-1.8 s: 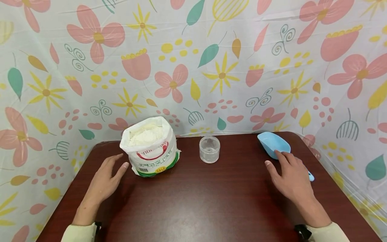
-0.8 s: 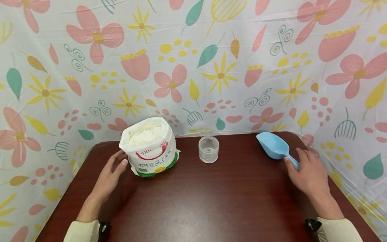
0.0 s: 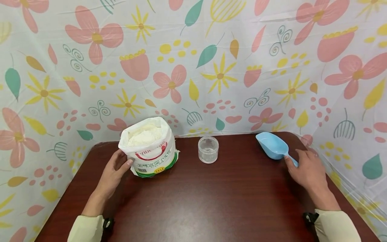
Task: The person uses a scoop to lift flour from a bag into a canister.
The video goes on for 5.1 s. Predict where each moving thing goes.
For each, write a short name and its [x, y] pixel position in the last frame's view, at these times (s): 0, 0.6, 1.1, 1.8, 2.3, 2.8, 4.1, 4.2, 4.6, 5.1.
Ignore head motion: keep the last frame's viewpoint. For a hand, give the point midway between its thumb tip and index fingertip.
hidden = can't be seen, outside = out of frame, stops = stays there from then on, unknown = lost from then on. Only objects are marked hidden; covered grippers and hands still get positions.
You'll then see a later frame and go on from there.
light blue plastic scoop: [276, 148] [276, 148] [276, 148] [276, 147] [277, 146] [273, 142] [252, 133] [249, 132] [236, 128] [225, 126]
left hand: [136, 154] [139, 149] [147, 145] stops
right hand: [299, 154] [296, 155] [295, 152] [294, 153] [296, 150] [288, 146] [267, 140] [265, 140] [252, 132] [244, 134]

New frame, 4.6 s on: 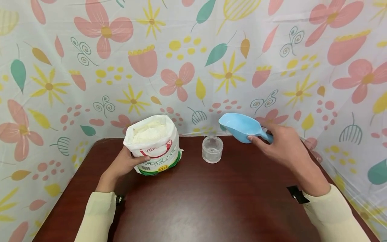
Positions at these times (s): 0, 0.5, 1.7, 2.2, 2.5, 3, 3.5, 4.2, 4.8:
light blue plastic scoop: [244, 129] [234, 127] [199, 131] [189, 131] [185, 131] [183, 133] [182, 135] [181, 136] [177, 137]
right hand: [260, 133] [252, 135] [219, 140] [206, 134] [203, 136] [202, 138] [202, 140] [199, 140] [196, 140]

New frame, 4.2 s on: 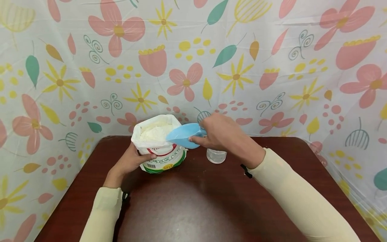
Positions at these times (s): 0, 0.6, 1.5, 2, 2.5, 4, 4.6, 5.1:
light blue plastic scoop: [189, 135] [185, 136] [182, 135] [180, 134] [178, 134] [175, 133] [173, 133] [171, 132]
right hand: [206, 139] [204, 140] [198, 139] [195, 138] [193, 138] [186, 132] [188, 136] [186, 137]

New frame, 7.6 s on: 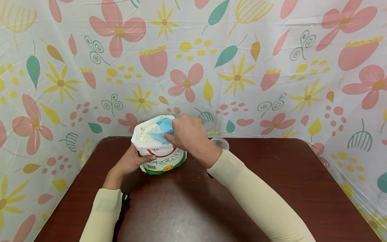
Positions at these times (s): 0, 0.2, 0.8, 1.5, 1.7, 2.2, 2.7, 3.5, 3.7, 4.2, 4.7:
light blue plastic scoop: [164, 130] [163, 130] [162, 131] [161, 130] [161, 130] [163, 129] [165, 129] [172, 124] [175, 124] [184, 123] [194, 123]
right hand: [178, 138] [177, 137] [175, 137] [174, 135] [174, 134] [175, 131] [175, 122] [189, 126] [192, 125] [204, 125] [214, 126]

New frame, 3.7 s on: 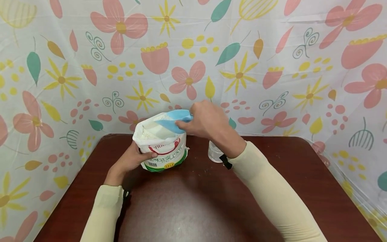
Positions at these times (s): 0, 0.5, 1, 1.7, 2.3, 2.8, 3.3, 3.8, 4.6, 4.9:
light blue plastic scoop: [177, 122] [186, 121] [196, 121] [210, 126] [225, 133] [233, 139] [233, 143] [234, 145] [231, 144] [230, 144]
right hand: [194, 123] [206, 124] [216, 125] [230, 131] [244, 138] [252, 145] [252, 149] [252, 149] [248, 148] [247, 147]

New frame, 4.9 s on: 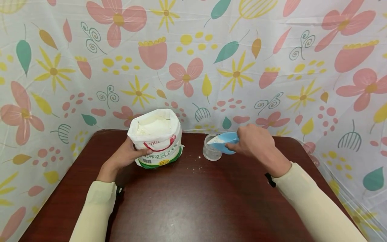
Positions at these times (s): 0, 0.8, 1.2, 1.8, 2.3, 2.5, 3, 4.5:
right hand: [242, 145] [236, 144] [232, 141] [229, 136] [227, 132] [225, 129] [227, 129] [234, 130]

